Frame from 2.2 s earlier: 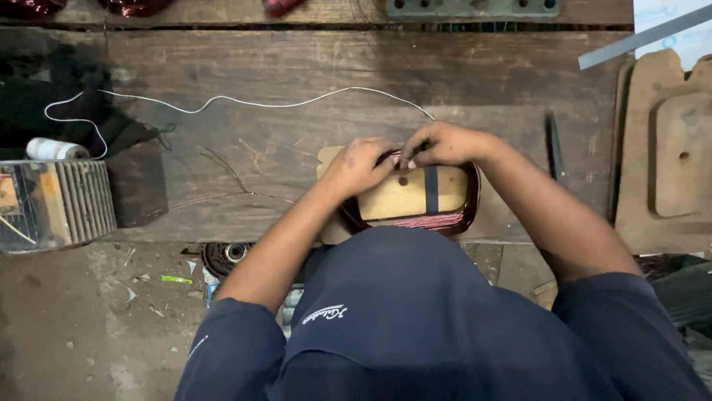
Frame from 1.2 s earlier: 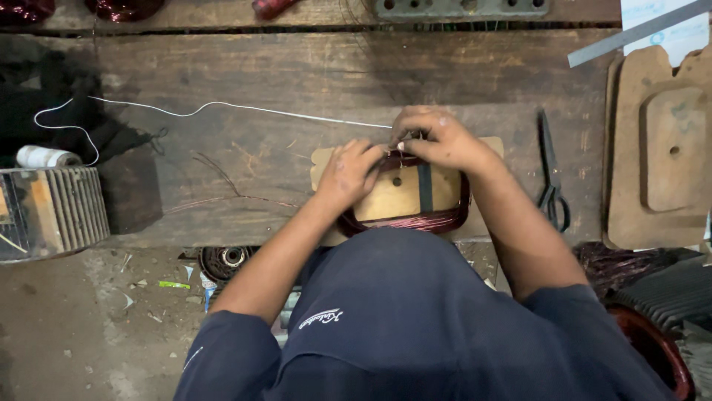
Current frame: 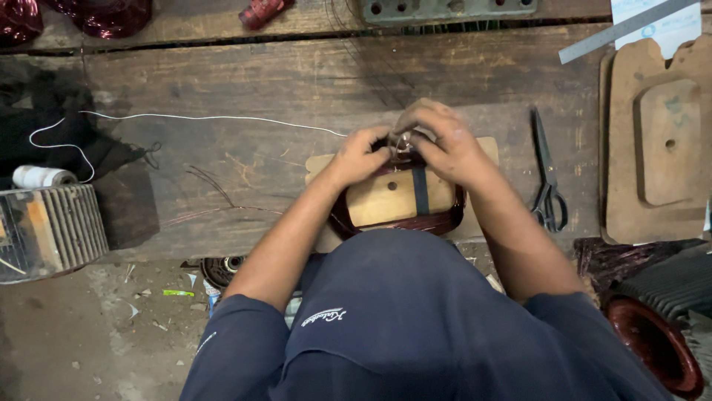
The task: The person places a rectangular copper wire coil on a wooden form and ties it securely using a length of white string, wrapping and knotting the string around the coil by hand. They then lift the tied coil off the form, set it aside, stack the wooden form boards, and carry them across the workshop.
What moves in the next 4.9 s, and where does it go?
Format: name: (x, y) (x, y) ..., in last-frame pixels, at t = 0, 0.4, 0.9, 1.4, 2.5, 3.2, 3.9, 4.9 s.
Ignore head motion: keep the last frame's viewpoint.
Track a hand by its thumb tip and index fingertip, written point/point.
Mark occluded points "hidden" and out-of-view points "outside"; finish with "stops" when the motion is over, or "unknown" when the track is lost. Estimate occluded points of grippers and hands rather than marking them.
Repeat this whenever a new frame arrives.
copper wire coil: (397, 193) (395, 194) (402, 196) (402, 196) (391, 198) (394, 203) (389, 204) (389, 206)
left hand: (388, 151)/(396, 138) (395, 136)/(380, 136) (409, 135)/(404, 133) (363, 113)/(368, 110) (369, 110)/(377, 115) (405, 134)/(407, 141) (377, 163)/(381, 148) (379, 156)/(385, 150)
right hand: (412, 138)/(403, 130) (424, 160)/(417, 151) (409, 206)/(399, 201) (400, 189)/(397, 184) (400, 180)/(395, 173) (393, 154)/(396, 156) (398, 153)/(399, 147) (396, 160)/(400, 151)

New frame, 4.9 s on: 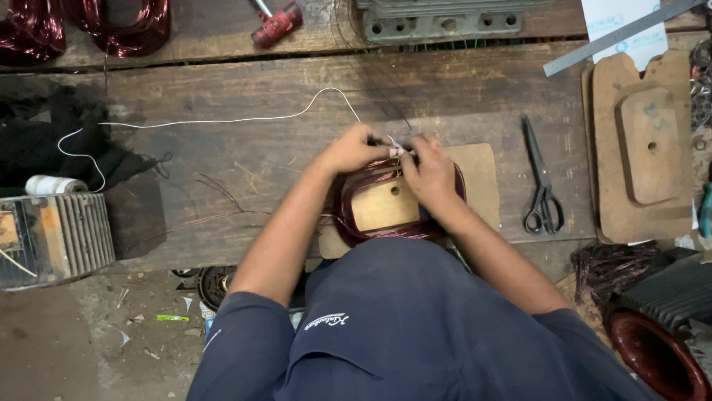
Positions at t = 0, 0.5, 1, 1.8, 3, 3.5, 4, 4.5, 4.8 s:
copper wire coil: (399, 200) (402, 198) (402, 198) (404, 199) (410, 195) (412, 193) (420, 193) (420, 192) (414, 191)
white string: (278, 117) (286, 115) (287, 117) (289, 115) (294, 125) (293, 125) (307, 118) (310, 128) (302, 129)
left hand: (389, 153)/(394, 148) (399, 150)/(389, 148) (386, 147)/(386, 137) (391, 156)/(386, 148) (407, 142)/(397, 130) (391, 147)/(397, 141) (386, 156)/(383, 149) (409, 139)/(405, 149) (406, 133)/(399, 147)
right hand: (406, 155)/(410, 146) (398, 183)/(394, 171) (410, 159)/(411, 154) (407, 166)/(407, 157) (405, 178)/(404, 176) (408, 182)/(405, 177) (413, 182)/(410, 176) stops

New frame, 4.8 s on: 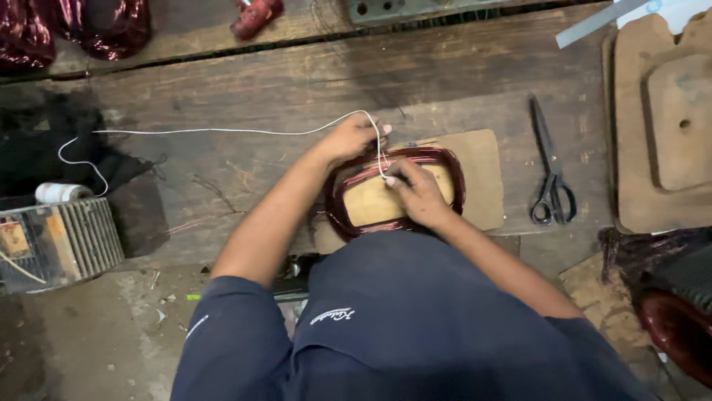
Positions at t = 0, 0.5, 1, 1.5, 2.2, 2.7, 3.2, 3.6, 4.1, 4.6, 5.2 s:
white string: (276, 133) (274, 133) (278, 134) (277, 127) (281, 132) (283, 133) (284, 135) (280, 142) (266, 144) stops
left hand: (389, 128)/(383, 143) (386, 121)/(385, 131) (385, 150)/(388, 136) (372, 154)/(368, 146) (390, 126)/(382, 139) (389, 131)/(380, 138) (390, 135)/(383, 138) (398, 151)/(389, 151) (383, 152)/(382, 139) (381, 152)/(384, 142) (386, 155)/(387, 144)
right hand: (389, 181)/(391, 175) (388, 184)/(389, 184) (390, 188)/(390, 182) (390, 189)/(389, 185) (391, 185)/(393, 182) (393, 189)/(393, 187) (393, 190)/(394, 187) (397, 189)/(395, 181) (430, 137)/(432, 127) (422, 113)/(424, 102) (394, 113)/(394, 101)

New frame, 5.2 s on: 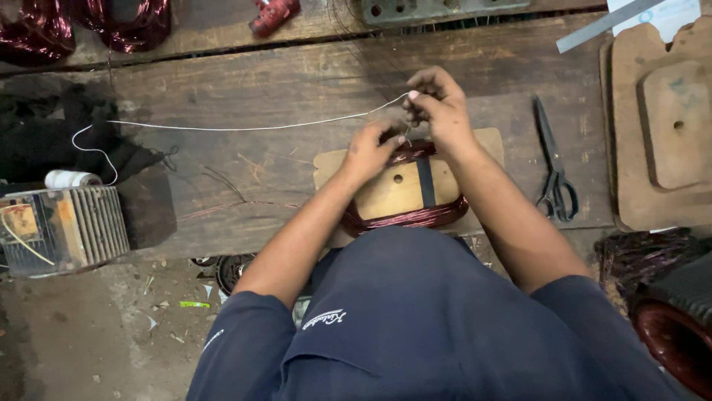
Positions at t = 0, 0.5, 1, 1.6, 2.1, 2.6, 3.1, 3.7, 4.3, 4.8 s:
copper wire coil: (405, 187) (405, 188) (398, 191) (387, 202) (380, 211) (375, 218) (378, 220) stops
white string: (287, 126) (296, 125) (286, 130) (270, 142) (265, 153) (261, 163) (262, 164) (261, 164) stops
left hand: (402, 140)/(403, 130) (399, 135)/(397, 131) (391, 138)/(387, 133) (371, 144)/(368, 140) (367, 152)/(364, 146) (367, 159)/(365, 152) (367, 157)/(365, 151) stops
right hand: (413, 96)/(414, 85) (409, 144)/(418, 131) (391, 157)/(410, 141) (377, 153)/(386, 149) (372, 161)/(373, 150) (367, 169)/(366, 171) (367, 174)/(378, 158) (376, 167)/(385, 152) (372, 169)/(379, 156) (377, 174)/(380, 159)

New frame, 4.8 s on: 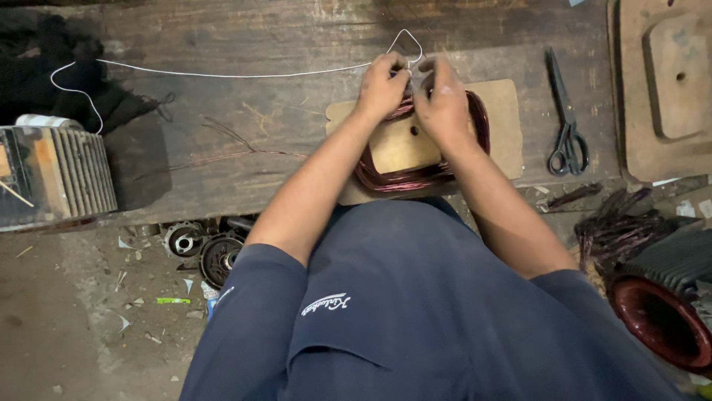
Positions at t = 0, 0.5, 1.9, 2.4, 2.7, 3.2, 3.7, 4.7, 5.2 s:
copper wire coil: (422, 141) (427, 139) (423, 121) (419, 118) (423, 114) (431, 110) (432, 112) (421, 130) (421, 130)
white string: (289, 75) (297, 73) (294, 51) (284, 49) (287, 40) (299, 33) (316, 37) (300, 33) (291, 39)
black scissors: (566, 123) (566, 123) (566, 123) (566, 123) (566, 123) (566, 123) (566, 123) (565, 114) (540, 140)
left hand: (411, 66)/(406, 61) (407, 64)/(406, 60) (421, 36)/(421, 37) (416, 30)/(419, 32) (421, 26)/(419, 27) (424, 27)/(424, 23) (443, 3)/(443, 2) (403, 53)/(396, 52) (396, 56)/(389, 56)
right hand: (422, 89)/(427, 70) (421, 106)/(427, 100) (418, 74)/(434, 58) (418, 59)/(412, 48) (420, 63)/(424, 61) (429, 64)/(431, 62) (442, 49)/(449, 37) (576, 106)/(611, 92) (549, 150)/(555, 143)

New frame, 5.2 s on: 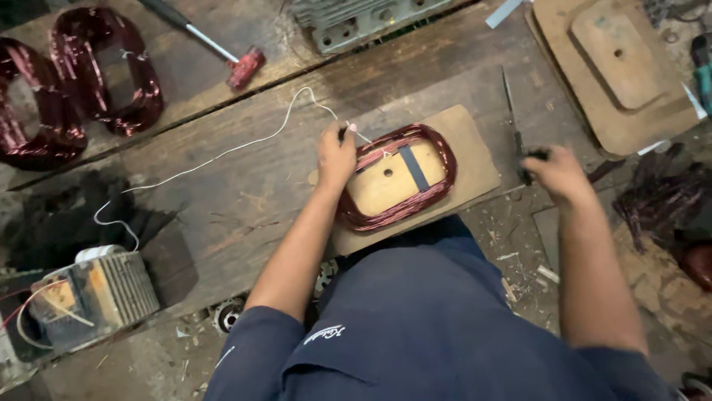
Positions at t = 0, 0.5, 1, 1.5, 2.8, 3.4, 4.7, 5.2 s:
copper wire coil: (395, 178) (395, 178) (395, 178) (395, 178) (418, 149) (427, 140) (442, 153) (420, 162)
white string: (267, 138) (266, 140) (266, 137) (268, 133) (277, 115) (299, 104) stops
black scissors: (520, 145) (400, 201) (386, 171) (382, 158) (572, 80) stops
wooden form with black tape stripe: (397, 179) (397, 179) (397, 179) (397, 179) (397, 179) (426, 146) (445, 144) (445, 144)
left hand: (351, 126)/(347, 127) (351, 130)/(346, 133) (353, 127)/(354, 133) (357, 128)/(357, 135) (385, 163)/(372, 154) (402, 208)/(387, 216) (423, 208)/(400, 202) (396, 211)/(374, 209)
right hand: (516, 161)/(521, 152) (434, 204)/(410, 229) (422, 168)/(395, 200) (419, 153)/(388, 185) (384, 98)/(364, 92) (458, 112)/(436, 87) (463, 114)/(441, 114) (438, 115)/(416, 123)

